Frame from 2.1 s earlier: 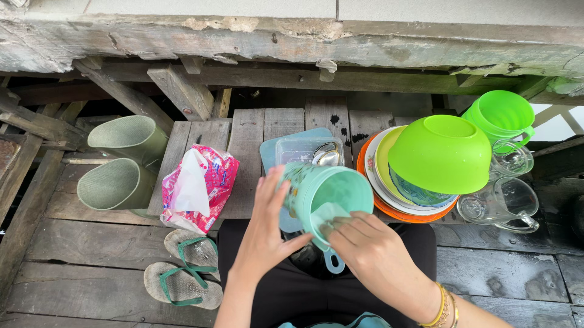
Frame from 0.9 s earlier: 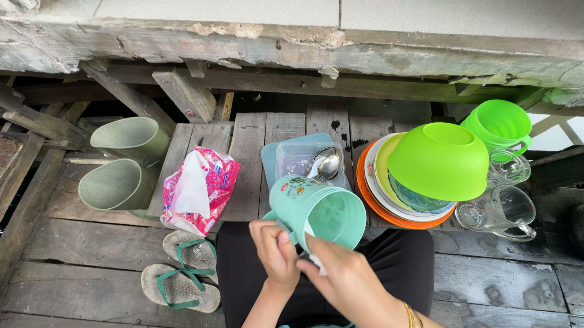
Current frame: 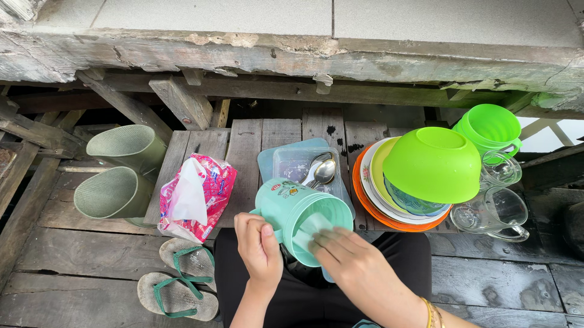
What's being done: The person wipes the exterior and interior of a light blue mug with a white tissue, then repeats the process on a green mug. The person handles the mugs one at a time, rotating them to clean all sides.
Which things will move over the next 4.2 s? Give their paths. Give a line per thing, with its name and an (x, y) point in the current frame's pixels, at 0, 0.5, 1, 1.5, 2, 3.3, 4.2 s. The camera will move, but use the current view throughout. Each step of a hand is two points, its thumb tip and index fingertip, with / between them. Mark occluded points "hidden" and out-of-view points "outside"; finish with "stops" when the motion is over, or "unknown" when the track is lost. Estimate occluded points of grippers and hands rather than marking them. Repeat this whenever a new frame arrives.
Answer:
light blue patterned mug: (303, 219) (301, 215) (320, 205) (306, 221) (308, 223) (323, 222) (310, 226)
crumpled white tissue: (312, 230) (308, 231) (318, 227) (313, 231) (314, 232) (319, 242) (316, 245)
left hand: (268, 224)/(268, 230) (270, 218)/(266, 224) (304, 241)/(276, 212) (316, 241)/(283, 214) (315, 247)/(291, 211) (330, 245)/(289, 215) (320, 253)/(300, 214)
right hand: (331, 265)/(315, 243) (330, 263)/(315, 238) (319, 254)/(318, 239) (330, 269)/(319, 246) (332, 275)/(319, 253) (330, 276)/(324, 260) (317, 287)/(319, 266)

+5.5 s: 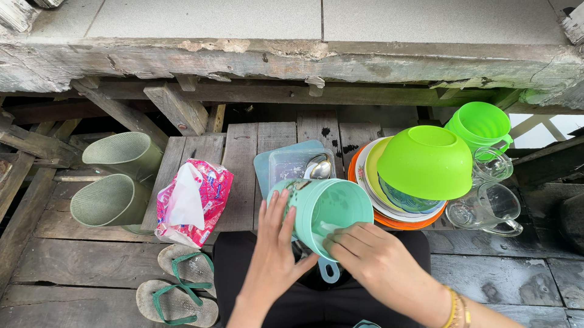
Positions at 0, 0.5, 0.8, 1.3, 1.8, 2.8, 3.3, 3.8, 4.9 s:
light blue patterned mug: (322, 215) (306, 230) (305, 227) (316, 237) (320, 212) (320, 232) (312, 227) (312, 230) (314, 250)
crumpled white tissue: (327, 231) (309, 247) (313, 240) (321, 249) (318, 232) hidden hidden (308, 240) (356, 262)
left hand: (323, 255)/(291, 206) (313, 254)/(278, 214) (310, 250)/(287, 212) (308, 267)/(296, 199) (303, 244)/(288, 239) (298, 235)/(281, 245) (292, 240)/(272, 247) (284, 237)/(265, 245) (290, 243)/(283, 241)
right hand: (347, 264)/(332, 243) (326, 285)/(316, 254) (309, 288)/(314, 263) (346, 266)/(330, 246) (329, 261)/(320, 241) (332, 256)/(320, 236) (327, 261)/(311, 242) (329, 279)/(306, 258) (342, 277)/(352, 264)

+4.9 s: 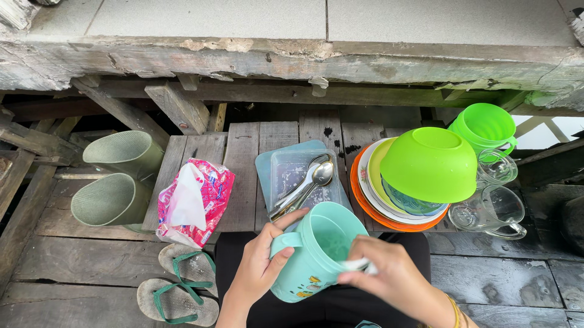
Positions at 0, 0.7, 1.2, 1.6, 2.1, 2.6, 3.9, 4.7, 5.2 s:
light blue patterned mug: (316, 252) (307, 235) (320, 243) (314, 238) (328, 238) (328, 234) (322, 225) (348, 239) (340, 267)
crumpled white tissue: (358, 265) (321, 245) (363, 228) (329, 247) (341, 237) (353, 229) (340, 236) (390, 256) (384, 242)
left hand: (292, 245)/(285, 243) (280, 227)/(277, 203) (294, 233)/(290, 207) (292, 232)/(287, 207) (318, 244)/(313, 243) (304, 240)/(307, 224) (300, 241)/(295, 215) (341, 260)/(304, 213) (328, 298)/(321, 227)
right hand: (343, 279)/(354, 267) (329, 277)/(326, 236) (358, 231)/(370, 221) (319, 250)/(331, 247) (323, 229)/(326, 221) (345, 222)/(354, 195) (327, 237)/(333, 210) (376, 224)/(379, 236) (395, 234)/(371, 248)

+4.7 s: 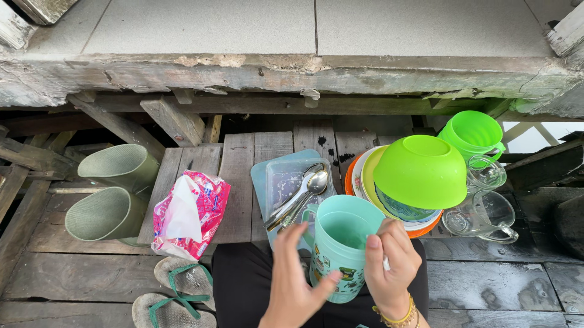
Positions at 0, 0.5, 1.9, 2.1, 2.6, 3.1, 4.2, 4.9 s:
light blue patterned mug: (344, 248) (337, 276) (301, 245) (314, 253) (333, 236) (226, 238) (211, 211) (211, 211)
crumpled white tissue: (386, 263) (379, 250) (351, 251) (347, 251) (335, 249) (323, 247) (252, 256) (342, 269)
left hand: (338, 269)/(300, 223) (326, 308)/(318, 236) (316, 283)/(294, 241) (313, 291)/(300, 233) (337, 279)/(294, 225) (260, 274)/(213, 247) (232, 246)/(191, 235) (294, 265)/(271, 240)
right hand: (371, 232)/(375, 244) (389, 242)/(367, 256) (354, 250)/(339, 234) (344, 239)/(328, 238) (368, 241)/(366, 220) (312, 245)/(306, 235) (242, 258)/(243, 233) (324, 271)/(342, 265)

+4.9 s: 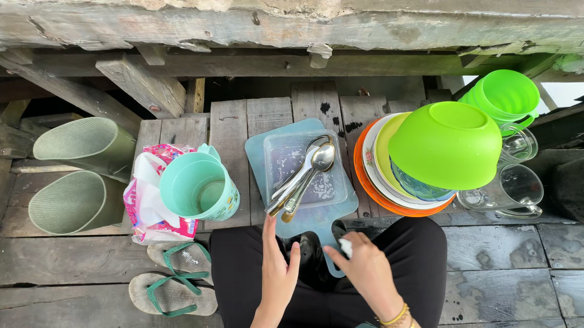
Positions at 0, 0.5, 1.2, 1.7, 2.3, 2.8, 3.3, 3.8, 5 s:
crumpled white tissue: (346, 246) (364, 238) (445, 239) (515, 208) (552, 165) (542, 151) (560, 152) outside outside
green ribbed plastic mug: (502, 100) (502, 100) (502, 100) (502, 100) (578, 113) (562, 102) outside outside outside
left hand: (296, 242)/(269, 216) (322, 249)/(307, 219) (374, 242)/(383, 224) (465, 217)/(478, 193) (549, 218)/(547, 180) (541, 214)/(525, 171) (558, 200)/(538, 159) (571, 189)/(548, 151) (569, 305)/(539, 204)
right hand: (327, 248)/(346, 241) (349, 241)/(365, 230) (432, 225)/(430, 219) (502, 193)/(497, 189) (540, 159)/(549, 142) (528, 146)/(531, 136) (542, 145)/(547, 137) (580, 170)/outside outside

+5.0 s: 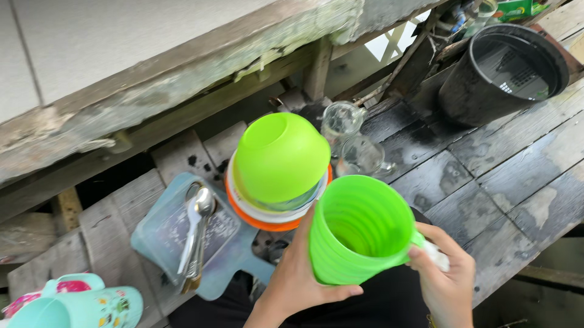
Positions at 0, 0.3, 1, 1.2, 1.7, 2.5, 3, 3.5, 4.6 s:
crumpled white tissue: (435, 256) (408, 293) (366, 285) (360, 277) (367, 278) outside outside outside outside
green ribbed plastic mug: (359, 231) (319, 294) (289, 305) (291, 309) (290, 303) outside outside outside outside
left hand: (360, 290)/(320, 198) (327, 321)/(298, 231) (292, 327)/(253, 253) (300, 325)/(264, 253) (287, 321)/(247, 256) outside/(192, 306) outside outside outside/(154, 324)
right hand: (410, 245)/(411, 224) (386, 276)/(384, 253) (355, 263)/(342, 265) (346, 262)/(339, 253) (351, 264)/(345, 253) outside (192, 325)/(178, 307) outside/(156, 314) outside

